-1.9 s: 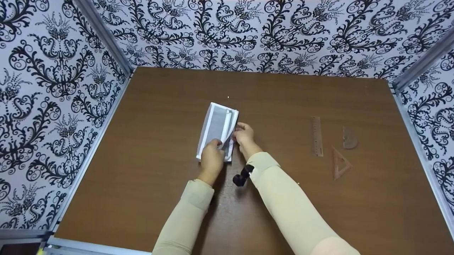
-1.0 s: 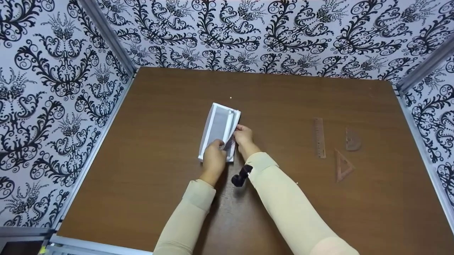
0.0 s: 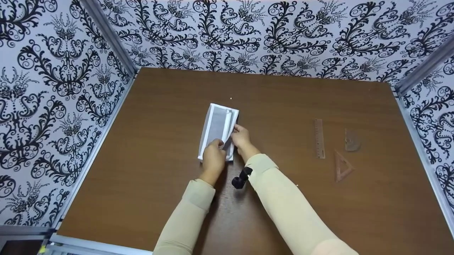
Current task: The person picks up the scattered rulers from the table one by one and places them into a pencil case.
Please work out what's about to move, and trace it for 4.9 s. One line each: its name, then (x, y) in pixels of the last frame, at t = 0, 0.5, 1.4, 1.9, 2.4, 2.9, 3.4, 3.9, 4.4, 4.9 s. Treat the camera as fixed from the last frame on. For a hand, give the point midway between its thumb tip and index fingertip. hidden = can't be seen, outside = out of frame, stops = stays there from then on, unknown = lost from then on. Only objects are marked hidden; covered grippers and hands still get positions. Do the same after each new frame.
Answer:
right hand: (233, 131) (235, 129) (245, 122) (252, 121) (266, 121) (278, 123) (292, 126) (306, 128) (316, 131) (321, 132)

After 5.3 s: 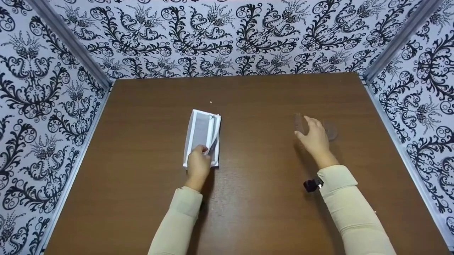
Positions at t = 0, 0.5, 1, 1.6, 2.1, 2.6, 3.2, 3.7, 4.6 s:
right hand: (302, 126) (305, 126) (308, 128) (308, 129) (306, 132) (305, 134) stops

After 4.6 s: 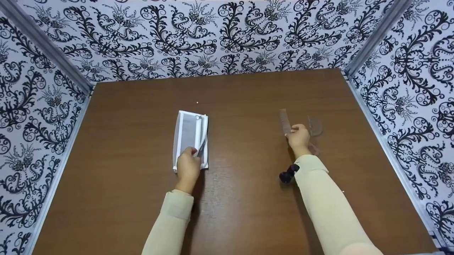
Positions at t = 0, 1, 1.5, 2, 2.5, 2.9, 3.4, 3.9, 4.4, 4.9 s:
transparent straight ruler: (286, 127) (286, 126) (287, 125) (285, 124) (285, 123) (282, 123) (275, 122) (266, 125) (254, 127) (245, 129)
right hand: (291, 133) (291, 131) (290, 131) (290, 129) (288, 128) (284, 128) (278, 128) (268, 130) (257, 132) (248, 134)

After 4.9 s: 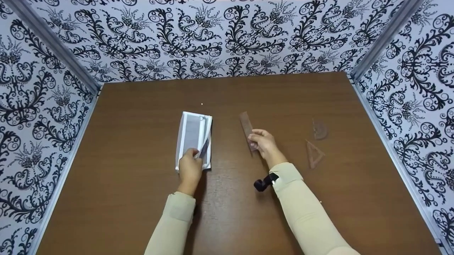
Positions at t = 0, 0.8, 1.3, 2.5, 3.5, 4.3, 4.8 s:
transparent straight ruler: (248, 131) (233, 137) (222, 139) (209, 143) (203, 144) (201, 144) hidden
right hand: (252, 136) (237, 141) (226, 143) (212, 142) (207, 143) (205, 144) (202, 150)

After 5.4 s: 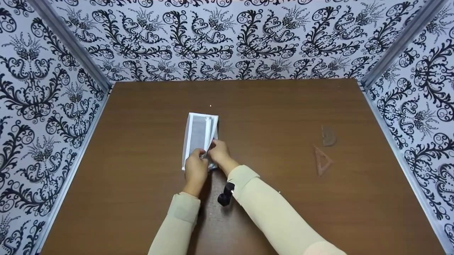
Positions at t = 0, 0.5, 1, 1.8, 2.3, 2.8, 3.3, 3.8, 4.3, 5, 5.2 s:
right hand: (207, 151) (213, 145) (226, 141) (242, 132) unknown

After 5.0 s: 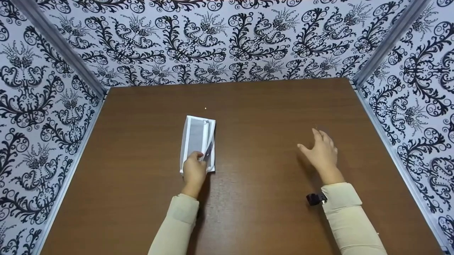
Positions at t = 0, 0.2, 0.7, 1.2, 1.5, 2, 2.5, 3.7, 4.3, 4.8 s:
right hand: (308, 139) (311, 140) (317, 146) (322, 150) (326, 150) (334, 151) (326, 157) (320, 161) stops

